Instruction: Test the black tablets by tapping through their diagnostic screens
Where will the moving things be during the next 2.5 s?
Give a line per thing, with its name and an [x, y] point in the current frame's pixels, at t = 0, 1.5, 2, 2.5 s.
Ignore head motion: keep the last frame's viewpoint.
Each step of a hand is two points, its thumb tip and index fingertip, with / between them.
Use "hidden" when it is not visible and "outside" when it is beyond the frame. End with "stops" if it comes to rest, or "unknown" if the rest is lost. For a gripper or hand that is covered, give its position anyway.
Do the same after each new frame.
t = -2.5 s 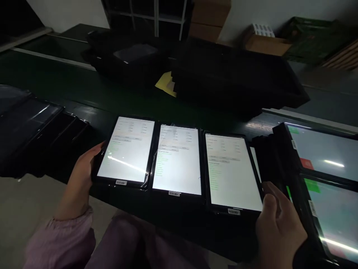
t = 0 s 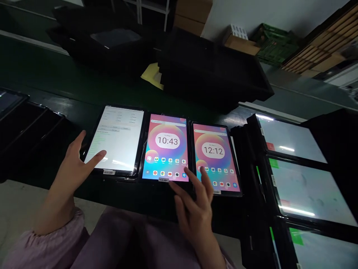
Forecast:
left hand: [108, 149]/[82, 131] [115, 112]/[112, 112] unknown
right hand: [180, 192]/[171, 182] [228, 197]/[216, 191] [214, 188]/[204, 184] [216, 186]/[207, 180]

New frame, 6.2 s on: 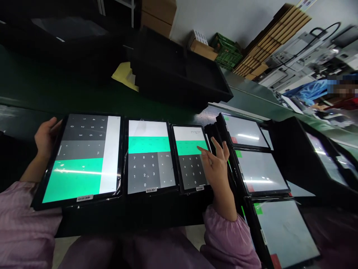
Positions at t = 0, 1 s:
left hand: [53, 120]/[65, 119] [57, 122]/[56, 123]
right hand: [205, 152]/[198, 148] [167, 150]/[161, 146]

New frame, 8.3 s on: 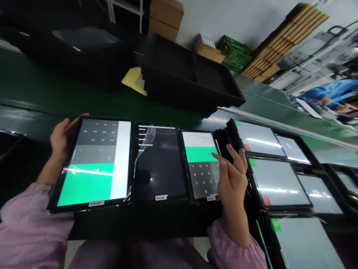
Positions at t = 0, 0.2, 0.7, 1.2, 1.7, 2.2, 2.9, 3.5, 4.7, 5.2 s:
black tablet: [96, 161] [99, 164] [100, 172] [109, 172] [111, 172] [109, 173] [108, 174] [108, 174] [113, 170] [109, 170]
left hand: [68, 120]/[84, 117] [72, 121]/[90, 119] [67, 120]/[85, 125] [61, 129]/[80, 128] [62, 129]/[81, 129] [65, 128]/[80, 129] [64, 129]/[78, 127] [65, 129]/[78, 127] [66, 128]/[81, 125] [64, 127]/[81, 126]
right hand: [220, 161]/[210, 154] [199, 165]/[190, 157] [129, 175]/[118, 168] [87, 221]/[77, 222] [87, 217]/[76, 222] [107, 155]/[106, 154] [104, 141]/[106, 145] [103, 142]/[101, 143] [93, 223]/[81, 220] [144, 169]/[138, 163]

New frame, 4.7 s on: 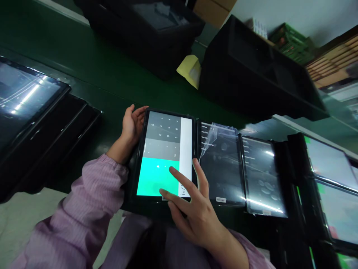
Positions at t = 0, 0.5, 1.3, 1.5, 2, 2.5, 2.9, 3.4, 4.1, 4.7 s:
right hand: [177, 201]/[164, 196] [225, 164]/[214, 155] [201, 180]/[188, 177] [201, 191]/[189, 194] [195, 189]/[183, 190] [186, 177]/[177, 170] [185, 166]/[176, 157] [184, 166]/[175, 157] [188, 173]/[178, 170] [184, 183]/[172, 181]

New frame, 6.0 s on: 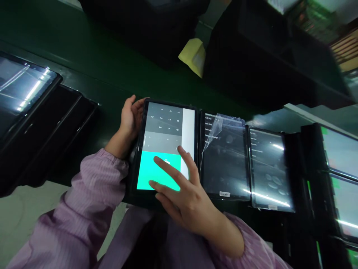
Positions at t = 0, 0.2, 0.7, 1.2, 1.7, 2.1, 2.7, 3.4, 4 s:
left hand: [135, 94]/[147, 98] [134, 94]/[147, 98] [133, 93]/[146, 99] [134, 93]/[147, 99] [134, 93]/[147, 98] [134, 92]/[147, 99] [133, 93]/[146, 98] [147, 111]/[155, 96] [146, 111]/[155, 93]
right hand: [163, 190]/[153, 184] [193, 152]/[182, 147] [185, 121]/[177, 123] [186, 159]/[174, 159] [171, 192]/[160, 187] [167, 194]/[152, 188] [204, 180]/[188, 172] [210, 172]/[195, 163] [224, 140]/[218, 131]

